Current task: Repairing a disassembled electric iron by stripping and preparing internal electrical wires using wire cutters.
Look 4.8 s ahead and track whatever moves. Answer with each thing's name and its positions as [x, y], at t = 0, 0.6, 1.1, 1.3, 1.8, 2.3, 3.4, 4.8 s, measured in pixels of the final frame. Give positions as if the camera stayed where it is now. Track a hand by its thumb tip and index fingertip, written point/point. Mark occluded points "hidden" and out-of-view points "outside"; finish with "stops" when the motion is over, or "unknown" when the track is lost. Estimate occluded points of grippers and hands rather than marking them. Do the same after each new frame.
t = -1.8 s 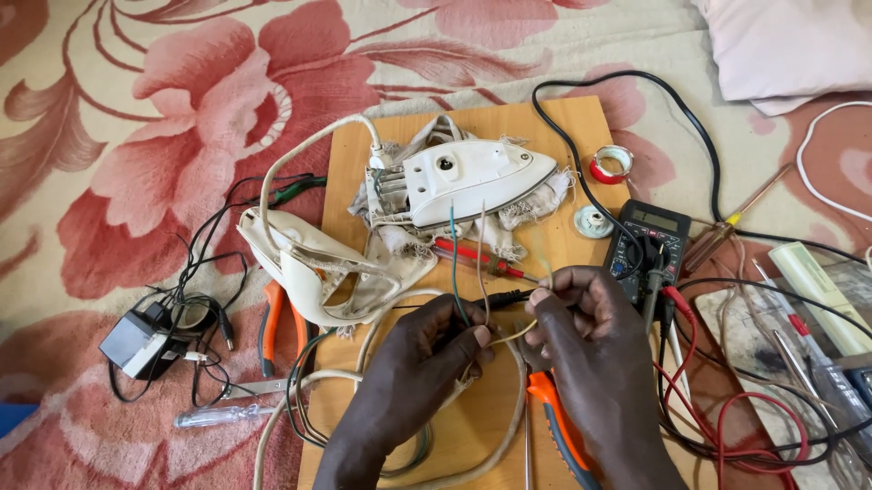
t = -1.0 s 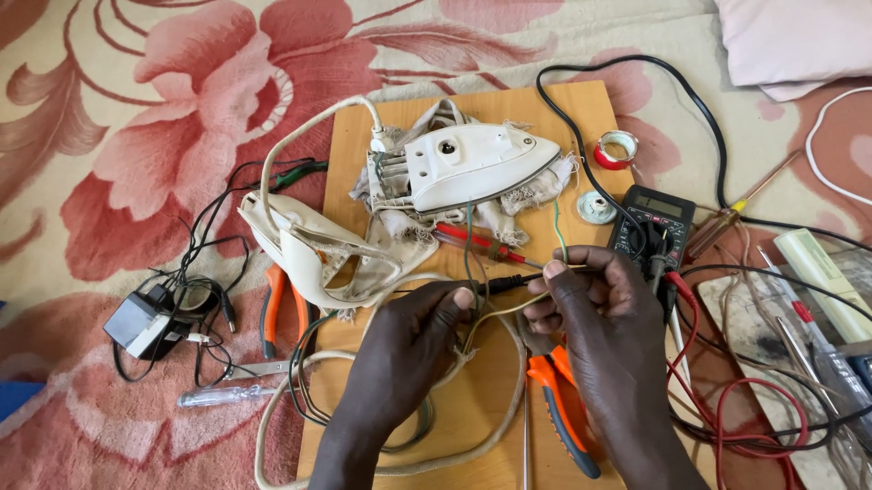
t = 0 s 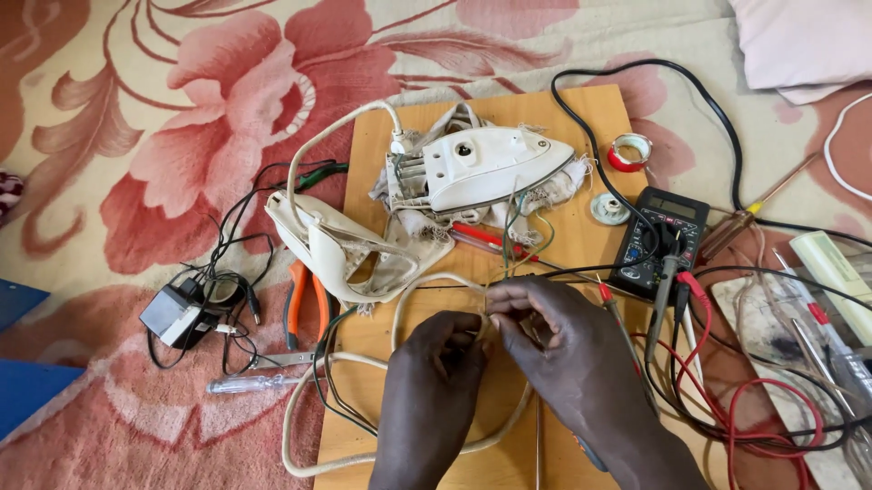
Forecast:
cream power cord with exposed colored wires: [485, 324] [482, 309] [476, 298] [476, 292] [492, 297] [501, 297] [490, 301] [504, 301]
orange-handled wire cutters: [305, 283] [305, 283] [305, 283] [305, 283] [305, 283] [305, 283] [304, 293] [161, 275]
left hand: [488, 341]/[490, 334] [481, 329]/[483, 290] [479, 308]/[472, 294] [476, 305]/[475, 284] [490, 305]/[491, 302] [488, 312]/[491, 307] [271, 312]/[268, 298] [181, 350]/[107, 320]
right hand: [500, 322]/[488, 296] [499, 323]/[489, 309] [505, 308]/[483, 291] [558, 291]/[546, 272] [533, 299]/[526, 281] [526, 305]/[514, 284] [523, 303]/[514, 288] [529, 306]/[520, 290]

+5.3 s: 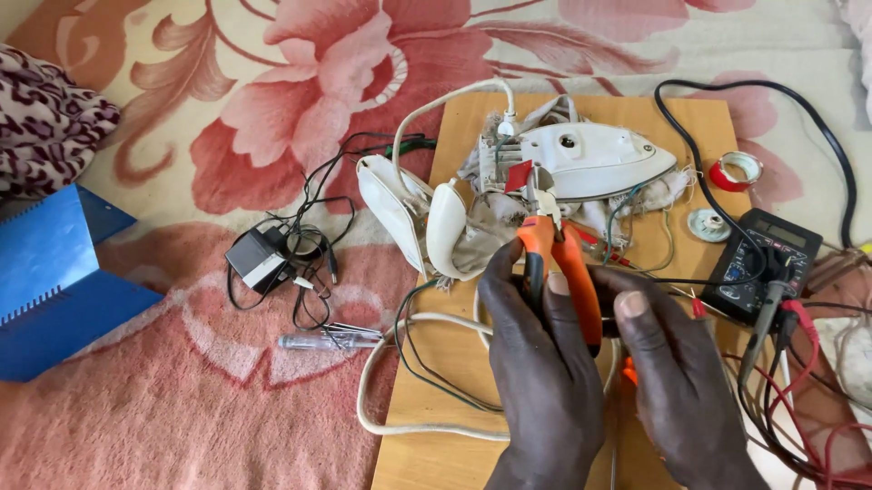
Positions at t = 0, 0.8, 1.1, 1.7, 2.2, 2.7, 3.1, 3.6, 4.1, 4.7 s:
cream power cord with exposed colored wires: [613, 357] [613, 357] [613, 357] [601, 302] [600, 290] [631, 301] [637, 293] [632, 301] [591, 259] [570, 247]
orange-handled wire cutters: [548, 245] [581, 306] [595, 297] [690, 275] [710, 282] [717, 272] [702, 274] [717, 272] [686, 295] [604, 338]
small red scrap of tape: [518, 176] [541, 266] [550, 256] [577, 308] [598, 352] stops
left hand: [550, 278]/[525, 246] [527, 248]/[529, 243] [550, 266]/[541, 247] [576, 306]/[606, 262] [585, 300]/[587, 295] [615, 307]/[617, 308] [627, 299]/[635, 281] [616, 293]/[615, 310] [572, 270]/[585, 256] [548, 259]/[560, 245]
right hand: [629, 296]/[581, 268] [580, 339]/[601, 291] [619, 337]/[614, 256] [703, 315]/[716, 242] [682, 289]/[699, 284] [656, 278]/[666, 271] [653, 277]/[663, 266] [665, 276]/[679, 265] [647, 304]/[677, 268] [594, 345]/[571, 347]

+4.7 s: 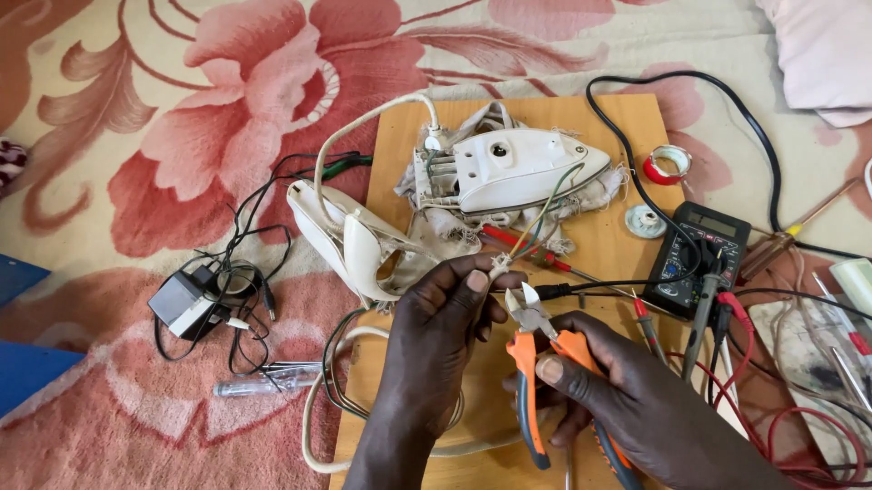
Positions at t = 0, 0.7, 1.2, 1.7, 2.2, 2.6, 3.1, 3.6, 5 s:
cream power cord with exposed colored wires: [499, 265] [517, 280] [512, 280] [513, 274] [522, 281] [525, 287] [518, 284] [545, 317] [543, 314]
orange-handled wire cutters: [549, 351] [547, 346] [538, 342] [530, 349] [541, 353] [542, 353] [576, 337] [655, 302] [628, 296]
left hand: [482, 278]/[495, 261] [495, 287]/[513, 280] [492, 283]/[510, 277] [494, 280]/[515, 281] [502, 292]/[517, 290] [504, 297]/[520, 295] [519, 289]/[518, 296] [538, 298]/[545, 327] [532, 320]/[524, 350]
right hand: [537, 362]/[518, 364] [544, 346]/[511, 345] [525, 348]/[500, 358] [488, 343]/[504, 384] [525, 358]/[491, 359] [531, 361]/[494, 361] [537, 348]/[527, 338] [578, 302]/[594, 289] [565, 304]/[580, 329]

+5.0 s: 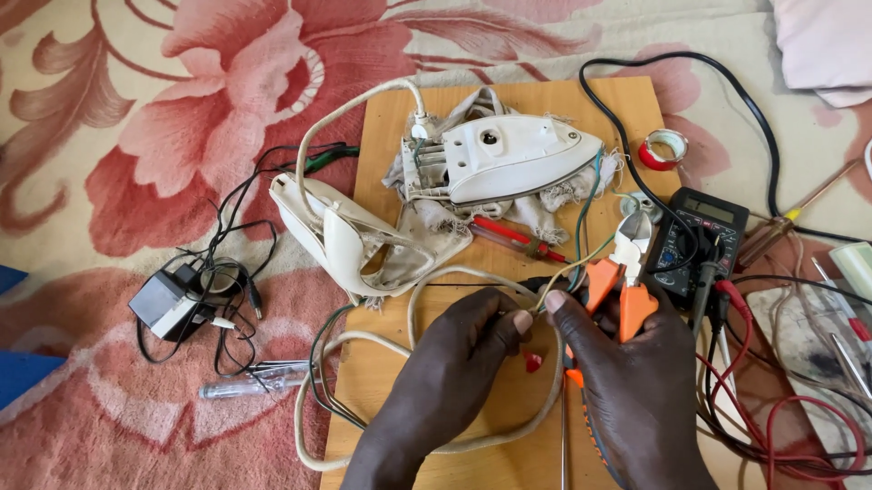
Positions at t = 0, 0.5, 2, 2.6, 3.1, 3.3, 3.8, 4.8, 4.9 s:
cream power cord with exposed colored wires: [535, 306] [511, 287] [554, 306] [553, 310] [553, 311] [552, 309] [553, 312] [539, 298] [540, 299]
orange-handled wire cutters: [623, 286] [601, 310] [632, 290] [629, 287] [634, 285] [624, 287] [624, 283] [565, 374] [566, 372]
left hand: [524, 314]/[517, 345] [502, 296]/[508, 312] [524, 354]/[551, 310] [544, 312]/[539, 354] [540, 357]/[553, 298] [553, 337]/[542, 334] [543, 310]/[545, 342] [528, 291]/[520, 316] [528, 295]/[521, 311]
right hand: [558, 296]/[574, 321] [579, 285]/[575, 275] [566, 297]/[576, 305] [562, 293]/[586, 301] [562, 288]/[588, 314] [559, 289]/[582, 302] [560, 290]/[585, 299] [562, 328]/[563, 339] [556, 328]/[558, 341]

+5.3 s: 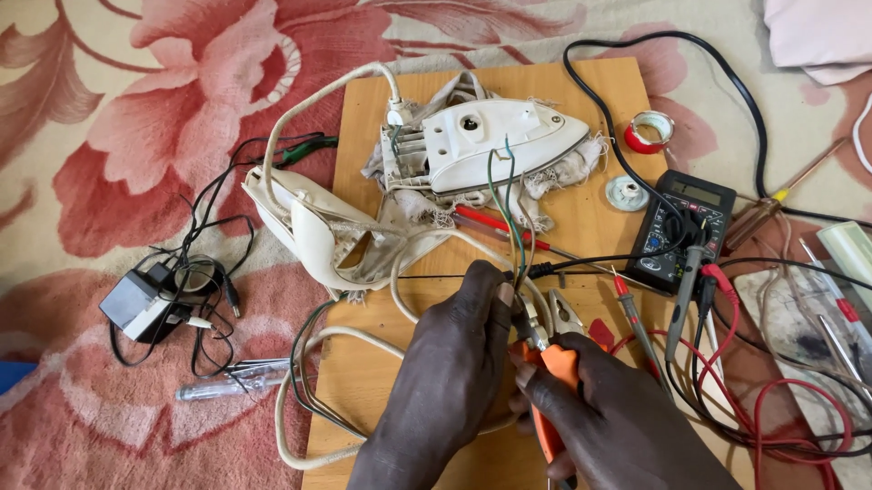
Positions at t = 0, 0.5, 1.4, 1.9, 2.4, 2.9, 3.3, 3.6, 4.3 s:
cream power cord with exposed colored wires: [520, 291] [523, 294] [516, 284] [517, 288] [516, 286] [516, 290] [513, 281] [517, 271] [469, 277]
orange-handled wire cutters: [548, 361] [549, 366] [539, 362] [539, 358] [533, 361] [529, 364] [527, 354] [527, 344] [601, 312]
left hand: [508, 294]/[506, 299] [502, 320]/[515, 306] [513, 388]/[506, 294] [513, 339]/[505, 313] [507, 324]/[503, 296] [504, 345]/[499, 309] [483, 322]/[491, 276] [470, 270]/[467, 275] [461, 297]/[453, 267]
right hand: [524, 336]/[534, 347] [534, 380]/[544, 382] [507, 364]/[523, 406] [513, 367]/[499, 375] [509, 382]/[501, 382] [501, 390]/[491, 402] [475, 363]/[498, 381] [485, 349]/[506, 380] [570, 324]/[542, 292]

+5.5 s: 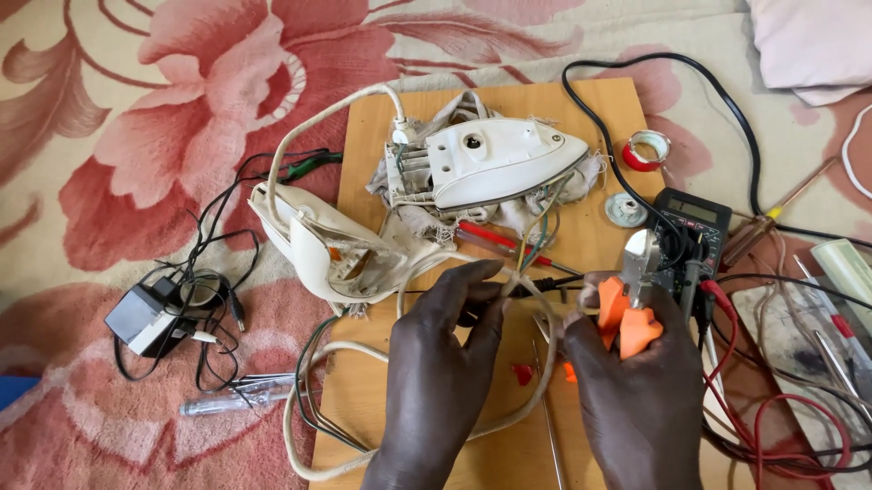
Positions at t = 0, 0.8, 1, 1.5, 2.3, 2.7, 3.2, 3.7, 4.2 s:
cream power cord with exposed colored wires: [510, 287] [536, 307] [546, 314] [532, 296] [526, 303] [542, 293] [541, 294] [533, 290] [534, 296]
orange-handled wire cutters: [629, 310] [639, 288] [629, 289] [605, 315] [632, 290] [628, 297] stops
left hand: [502, 304]/[501, 267] [514, 308]/[521, 311] [526, 309]/[536, 325] [515, 305]/[518, 318] [505, 297]/[516, 316] [530, 308]/[539, 289] [543, 310]/[541, 296] [514, 308]/[524, 292] [520, 309]/[513, 281]
right hand: [566, 301]/[578, 284] [573, 283]/[584, 263] [560, 283]/[580, 264] [541, 307]/[573, 269] [559, 292]/[583, 262] [554, 295]/[576, 265] [556, 289]/[571, 270] [550, 293]/[570, 278] [556, 289]/[574, 261]

